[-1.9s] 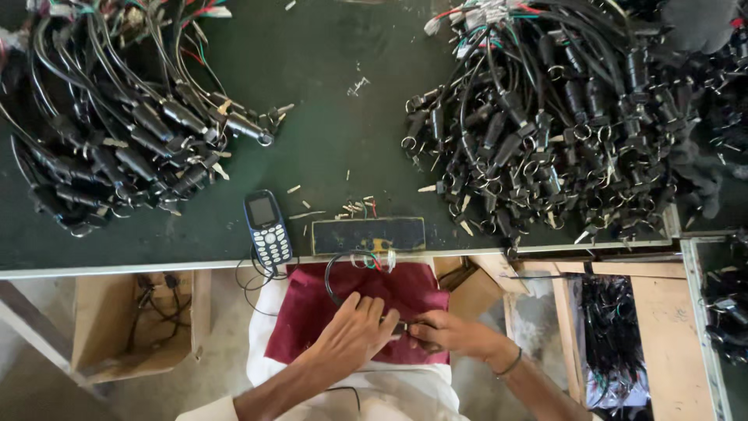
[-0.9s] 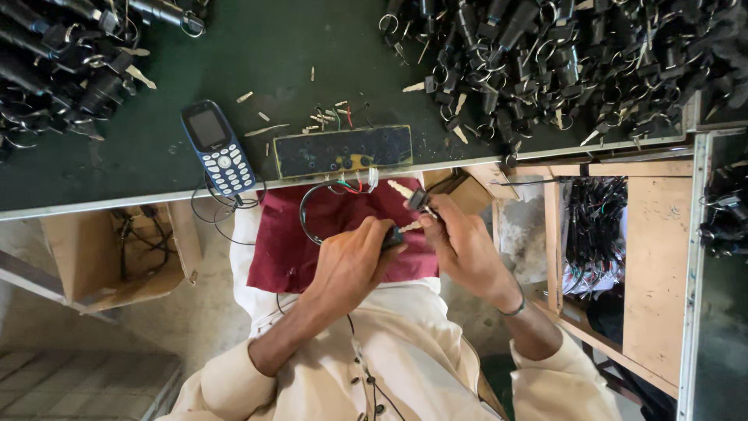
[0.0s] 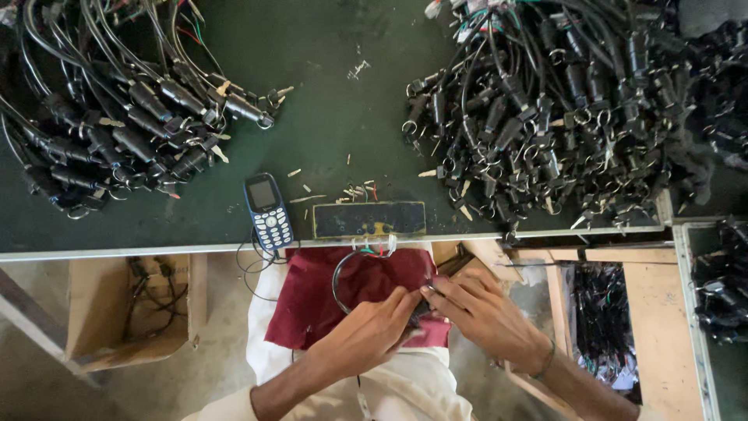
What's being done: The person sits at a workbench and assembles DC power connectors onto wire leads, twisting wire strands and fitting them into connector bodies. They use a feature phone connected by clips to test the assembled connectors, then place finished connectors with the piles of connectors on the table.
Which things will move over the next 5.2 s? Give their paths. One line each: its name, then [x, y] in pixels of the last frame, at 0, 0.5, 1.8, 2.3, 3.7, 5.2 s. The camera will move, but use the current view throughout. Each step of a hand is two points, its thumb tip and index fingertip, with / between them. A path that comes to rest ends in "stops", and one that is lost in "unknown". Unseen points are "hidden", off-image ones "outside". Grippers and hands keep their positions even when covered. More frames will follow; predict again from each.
black ignition switch with cable and white plug: [411, 308] [422, 380] [541, 84] hidden hidden hidden
pair of keys on a ring: [429, 287] hidden [504, 114] hidden hidden hidden
black ignition switch with red, green and white leads: hidden hidden hidden [384, 235] [369, 252] [371, 233]
left hand: [410, 330]/[414, 295] [414, 400]/[438, 373] [314, 289]/[335, 264] [390, 218]/[398, 206] [387, 238]/[389, 237] [377, 218]/[385, 208]
right hand: [446, 316]/[428, 289] [466, 351]/[477, 376] [554, 44]/[536, 55] [440, 215]/[414, 214] [393, 212]/[381, 214] [390, 204]/[392, 213]

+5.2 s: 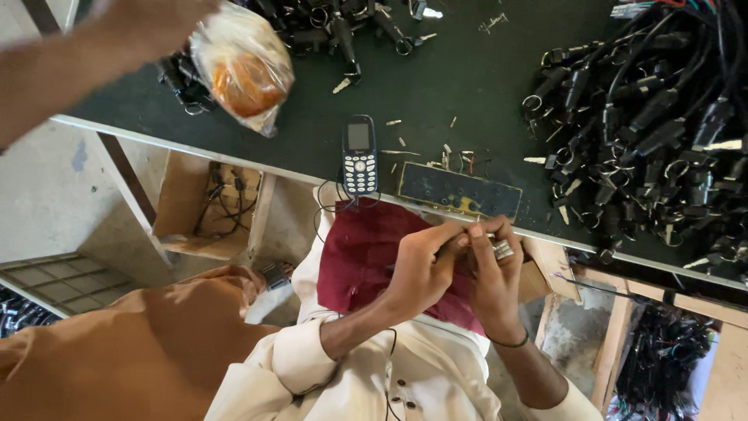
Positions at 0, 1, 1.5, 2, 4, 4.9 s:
black ignition switch with red, green and white leads: [450, 249] [439, 238] [456, 248] [444, 256] [493, 236] [487, 230]
bunch of black ignition switches with keys: [310, 23] [310, 23] [310, 23] [310, 23] hidden outside
left hand: [461, 238]/[471, 231] [458, 234]/[463, 232] [470, 247]/[473, 232] [352, 174]/[298, 133] unknown
right hand: [477, 228]/[475, 235] [484, 245]/[475, 227] [484, 240]/[477, 234] [546, 252]/[539, 254] [579, 234]/[572, 235] [566, 222]/[558, 220]

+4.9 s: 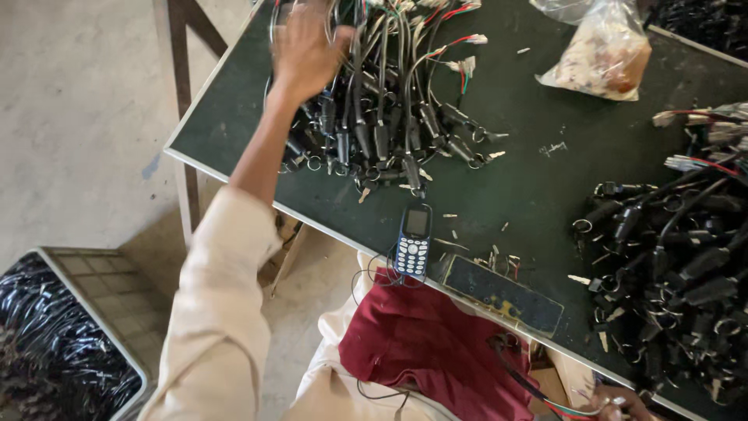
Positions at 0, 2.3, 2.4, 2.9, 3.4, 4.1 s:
black ignition switch with red, green and white leads: [517, 374] hidden hidden [508, 406] [520, 419] outside
bunch of black ignition switches with keys: [368, 88] hidden [359, 98] [343, 97] [343, 100] [337, 163]
right hand: [600, 394]/[591, 386] outside outside outside outside outside

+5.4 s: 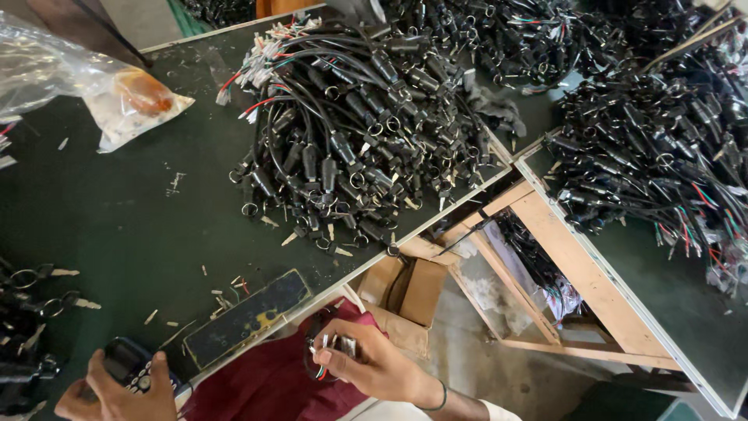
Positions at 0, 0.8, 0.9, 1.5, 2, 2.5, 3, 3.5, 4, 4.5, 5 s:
black ignition switch with red, green and white leads: [311, 349] [308, 353] [301, 352] [296, 375] [286, 378] [292, 377] [291, 374] [283, 396] outside outside outside
blue feature phone: [140, 370] [139, 366] [138, 363] [139, 366] [134, 365] [144, 358] [137, 370] [123, 385] stops
left hand: [161, 366]/[105, 369] [155, 355]/[98, 360] [153, 358]/[92, 359] [156, 369]/[79, 369] [149, 370]/[94, 359] [152, 359]/[130, 348] [124, 402]/[90, 391] outside outside outside outside
right hand: [319, 357]/[320, 358] [314, 356]/[314, 355] [314, 357]/[314, 357] [331, 364]/[325, 358] [315, 360]/[313, 359] [323, 360]/[323, 359] [321, 357]/[321, 356] [311, 389]/[309, 390] [253, 420]/[240, 399] outside/[249, 412] [180, 343]/[172, 340]

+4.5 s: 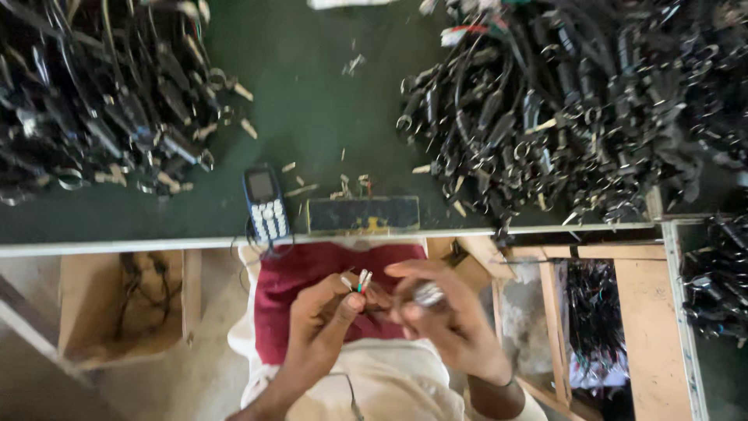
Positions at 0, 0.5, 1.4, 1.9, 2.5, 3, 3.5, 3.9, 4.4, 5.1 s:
black ignition switch with red, green and white leads: [339, 306] [347, 317] [361, 318] stops
blue feature phone: [267, 207] [267, 207] [267, 207] [258, 195] [267, 191] [262, 193] [264, 187] stops
left hand: [358, 299]/[368, 303] [370, 315]/[375, 323] [370, 358]/[389, 324] [266, 232]/[228, 211] [280, 218]/[222, 164] [275, 211]/[203, 179] [286, 207]/[225, 171] [286, 208]/[220, 169] [280, 206]/[206, 173] [282, 206]/[213, 170]
right hand: [411, 302]/[402, 270] [372, 192]/[366, 186] [281, 194]/[276, 179] [279, 187]/[277, 181] [285, 189]/[284, 183] [288, 187]/[288, 181] [291, 179]/[286, 163] [299, 176]/[297, 168] [290, 185]/[288, 179] [286, 179]/[288, 173]

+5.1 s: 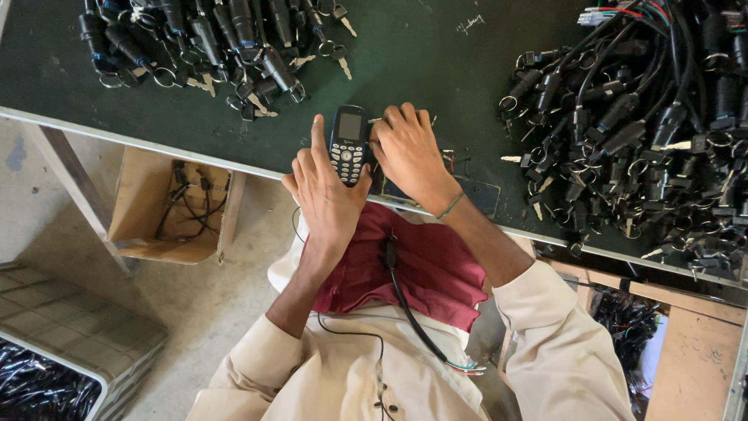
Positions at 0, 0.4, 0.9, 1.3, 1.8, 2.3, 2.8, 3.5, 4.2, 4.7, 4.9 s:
black ignition switch with red, green and white leads: [403, 302] [403, 302] [403, 302] [403, 302] [403, 302] [403, 302] [403, 302] [403, 302] [437, 302] [446, 290] [454, 286]
left hand: [366, 173]/[314, 120] [367, 171]/[321, 125] [360, 175]/[306, 122] [358, 174]/[306, 122] [318, 157]/[316, 147] [318, 152]/[315, 146] [303, 144]/[305, 141] [356, 224]/[365, 210] [431, 301]/[452, 276] [472, 305]/[487, 279] [488, 290]/[495, 275]
right hand: [374, 145]/[379, 139] [390, 132]/[391, 125] [380, 146]/[381, 142] [377, 148]/[377, 137] [371, 146]/[374, 142] [369, 141]/[369, 138] [401, 114]/[402, 103] [447, 313]/[445, 299] [472, 330]/[467, 315] [538, 316]/[532, 295] [525, 295]/[544, 265]

